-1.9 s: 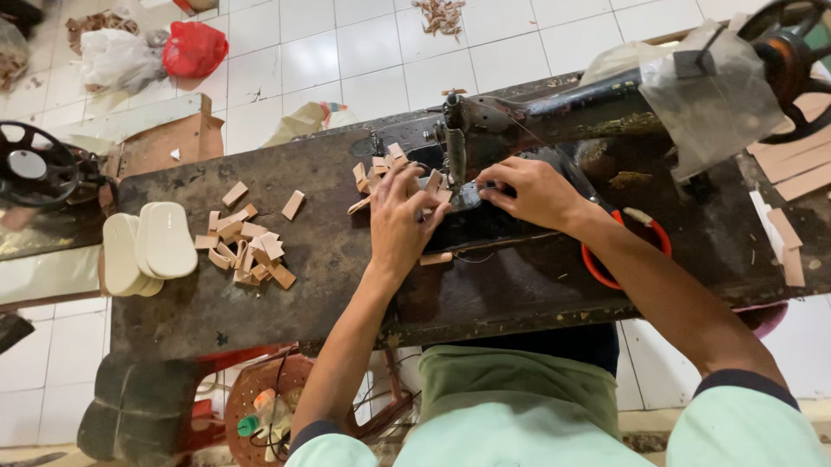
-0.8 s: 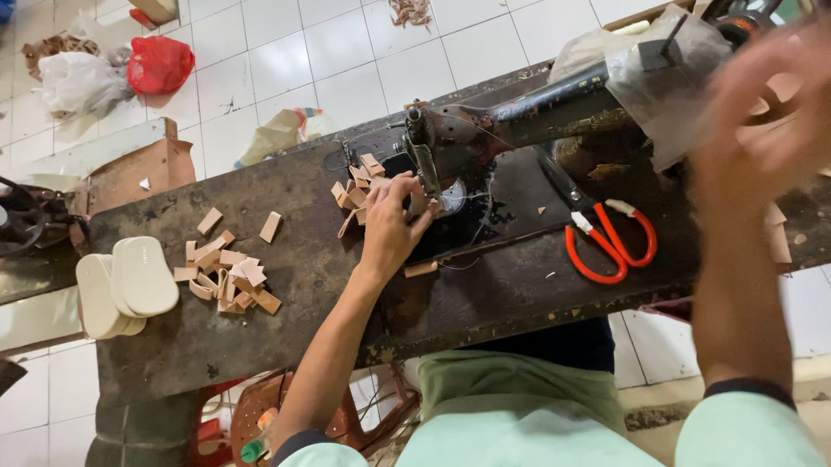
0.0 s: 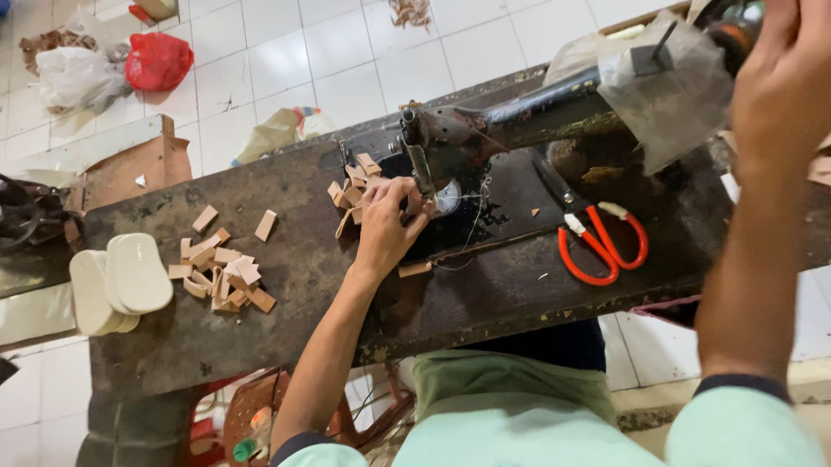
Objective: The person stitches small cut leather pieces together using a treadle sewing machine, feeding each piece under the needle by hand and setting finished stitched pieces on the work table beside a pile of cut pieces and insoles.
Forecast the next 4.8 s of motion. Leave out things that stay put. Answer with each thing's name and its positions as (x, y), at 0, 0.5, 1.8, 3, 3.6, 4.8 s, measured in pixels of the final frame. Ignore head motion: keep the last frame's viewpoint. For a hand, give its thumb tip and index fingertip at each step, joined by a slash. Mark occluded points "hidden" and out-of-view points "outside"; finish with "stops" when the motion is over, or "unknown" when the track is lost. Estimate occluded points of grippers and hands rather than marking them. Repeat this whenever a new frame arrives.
black spoked handwheel: (747, 32) (756, 51) stops
small tan leather strip: (427, 206) (431, 203) (426, 207) (409, 188) stops
left hand: (427, 210)/(413, 189) (430, 206)/(415, 191) (423, 210)/(413, 198) (321, 208)/(307, 188) (431, 253)/(448, 223) (433, 224)/(425, 213)
right hand: (790, 13)/outside (453, 205)/(457, 195) (457, 171)/(453, 160) (604, 161)/(617, 133) (515, 232)/(508, 200) (459, 165)/(457, 157)

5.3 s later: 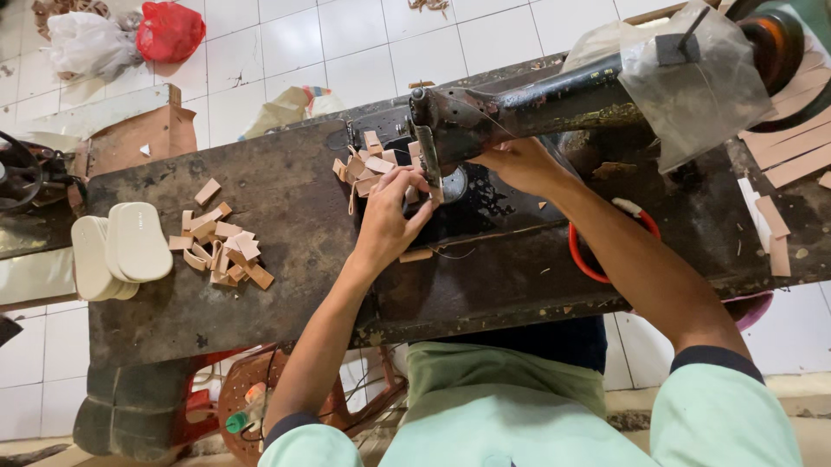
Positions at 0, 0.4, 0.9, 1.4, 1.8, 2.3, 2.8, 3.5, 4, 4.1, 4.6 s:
left hand: (431, 205)/(420, 188) (430, 203)/(420, 189) (435, 200)/(424, 190) (437, 202)/(423, 190) (430, 205)/(429, 192) (441, 208)/(436, 196) (437, 205)/(433, 191) (433, 204)/(418, 193) (429, 195)/(413, 179) (430, 195)/(413, 179) (431, 188)/(418, 151)
right hand: (469, 157)/(472, 159) (468, 156)/(479, 169) (468, 156)/(472, 163) (463, 153)/(471, 154) (453, 151)/(450, 108) (632, 149)/(629, 129) outside (482, 160)/(455, 152) (493, 197)/(479, 187) (523, 201)/(511, 188) (776, 38)/(780, 22)

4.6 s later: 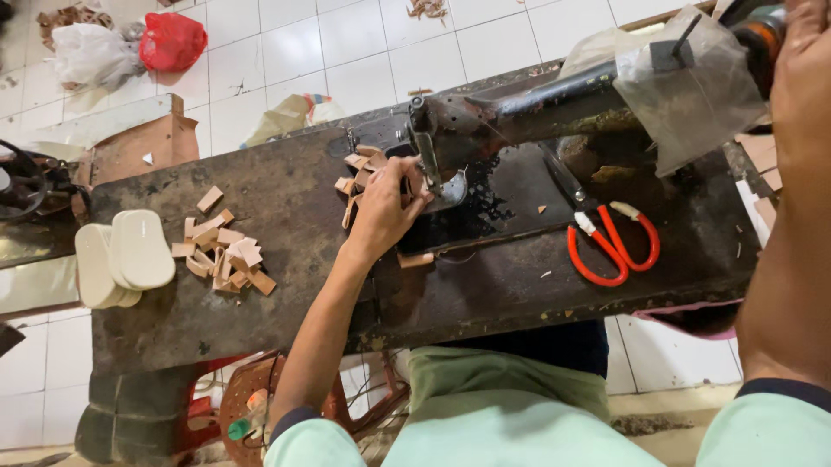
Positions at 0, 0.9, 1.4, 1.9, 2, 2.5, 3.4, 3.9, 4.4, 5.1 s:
small tan leather strip: (427, 196) (408, 173) (408, 173) (408, 173) (408, 173) (408, 173) (408, 173) (408, 173) (408, 173) hidden
small tan leather strip: hidden (423, 223) (440, 207) (437, 205) (437, 204) (435, 201) (434, 200) (434, 200) (435, 198) (445, 192)
left hand: (430, 194)/(417, 158) (402, 228)/(417, 208) (451, 223)/(443, 207) (447, 216)/(434, 204) (447, 216)/(435, 204) (438, 213)/(427, 197) (433, 205)/(421, 191) (438, 201)/(420, 193) (439, 200)/(421, 194) (434, 212)/(434, 198)
right hand: (769, 42)/(773, 26) (483, 215)/(480, 195) (471, 207)/(463, 194) (465, 158)/(454, 87) (466, 156)/(458, 93) (465, 162)/(463, 151) (462, 162)/(464, 166) (463, 162)/(468, 168) (464, 162)/(462, 158) (460, 158)/(456, 94)

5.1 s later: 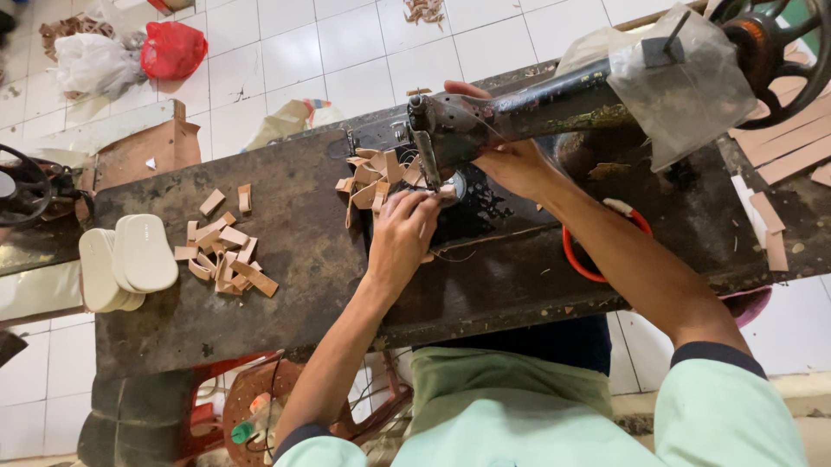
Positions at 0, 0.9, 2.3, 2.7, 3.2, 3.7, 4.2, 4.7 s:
small tan leather strip: (445, 192) (445, 190) (433, 198) (434, 197) (431, 199) (425, 198) (427, 191) hidden
left hand: (434, 212)/(434, 198) (437, 208)/(429, 196) (432, 201)/(415, 184) (429, 200)/(414, 180) (429, 201)/(414, 180) (421, 193)/(413, 160) (426, 180)/(420, 155) (414, 160)/(408, 138)
right hand: (459, 158)/(455, 94) (748, 32)/(756, 21) (448, 149)/(441, 90) (460, 157)/(445, 133) (636, 154)/(637, 142) (786, 9)/outside (602, 187)/(600, 187) (471, 273)/(469, 259)

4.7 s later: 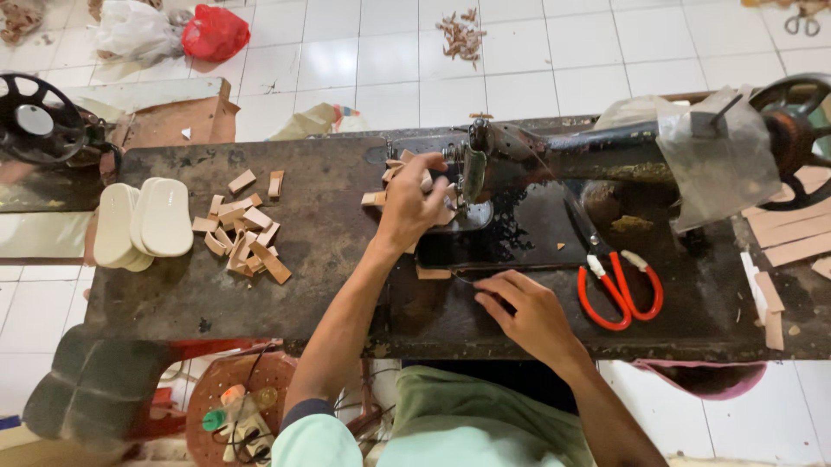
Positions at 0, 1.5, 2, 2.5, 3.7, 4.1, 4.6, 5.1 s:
left hand: (445, 181)/(443, 159) (462, 238)/(465, 224) (457, 241)/(453, 227) (457, 236)/(450, 226) (453, 226)/(443, 212) (455, 226)/(444, 213) (455, 232)/(448, 214) (448, 224)/(447, 216)
right hand: (479, 298)/(479, 285) (501, 264)/(500, 235) (486, 178)/(490, 120) (487, 189)/(488, 186) (484, 189)/(487, 194) (486, 191)/(487, 191) (483, 187)/(487, 179) (483, 185)/(481, 153)

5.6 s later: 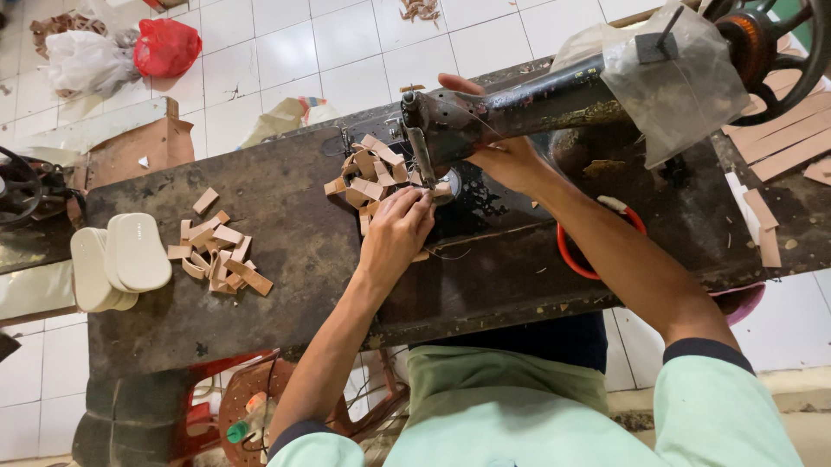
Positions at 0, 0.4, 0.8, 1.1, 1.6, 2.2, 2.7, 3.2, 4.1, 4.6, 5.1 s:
black spoked handwheel: (766, 45) (766, 45) (750, 44) (766, 36) (761, 46) (761, 46) (748, 38) (752, 41) (760, 45) stops
small tan leather strip: (440, 189) (441, 191) (436, 185) (426, 193) (427, 194) (429, 200) (423, 195) (419, 171) hidden hidden hidden
left hand: (431, 210)/(429, 195) (432, 211)/(429, 196) (431, 209)/(428, 196) (422, 209)/(418, 195) (423, 204)/(413, 193) (428, 201)/(411, 184) (425, 194)/(412, 161) (236, 227)/(222, 214) (436, 221)/(429, 204) (435, 216)/(426, 202) (430, 208)/(421, 196)
right hand: (450, 152)/(447, 88) (555, 168)/(550, 164) (778, 23)/(775, 31) (788, 81)/(816, 50) (442, 141)/(434, 97) (489, 183)/(473, 176) (751, 55)/(765, 30) unknown

